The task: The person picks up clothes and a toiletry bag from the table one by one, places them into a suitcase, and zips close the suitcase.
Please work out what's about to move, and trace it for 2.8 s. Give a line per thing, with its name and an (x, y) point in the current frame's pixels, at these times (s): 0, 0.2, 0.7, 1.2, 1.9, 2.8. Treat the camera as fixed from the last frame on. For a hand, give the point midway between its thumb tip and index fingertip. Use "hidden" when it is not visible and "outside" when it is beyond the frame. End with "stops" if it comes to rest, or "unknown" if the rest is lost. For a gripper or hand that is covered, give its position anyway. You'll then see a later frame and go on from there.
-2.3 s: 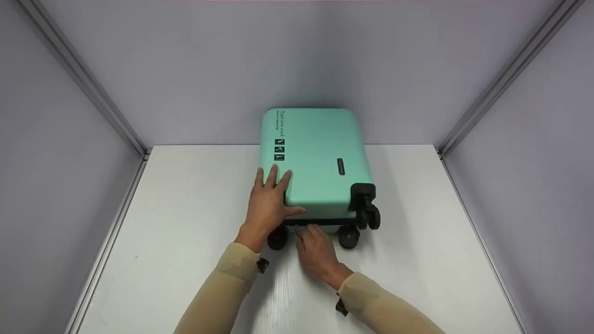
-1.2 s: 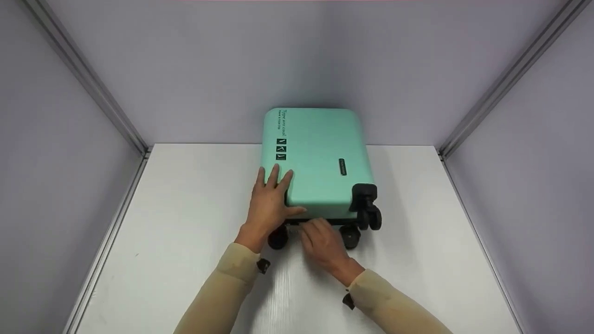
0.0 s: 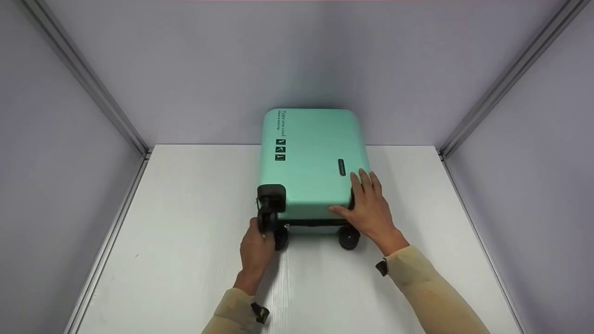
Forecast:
left hand: (267, 226) (284, 238) (286, 237) (277, 234) (263, 235) (251, 210)

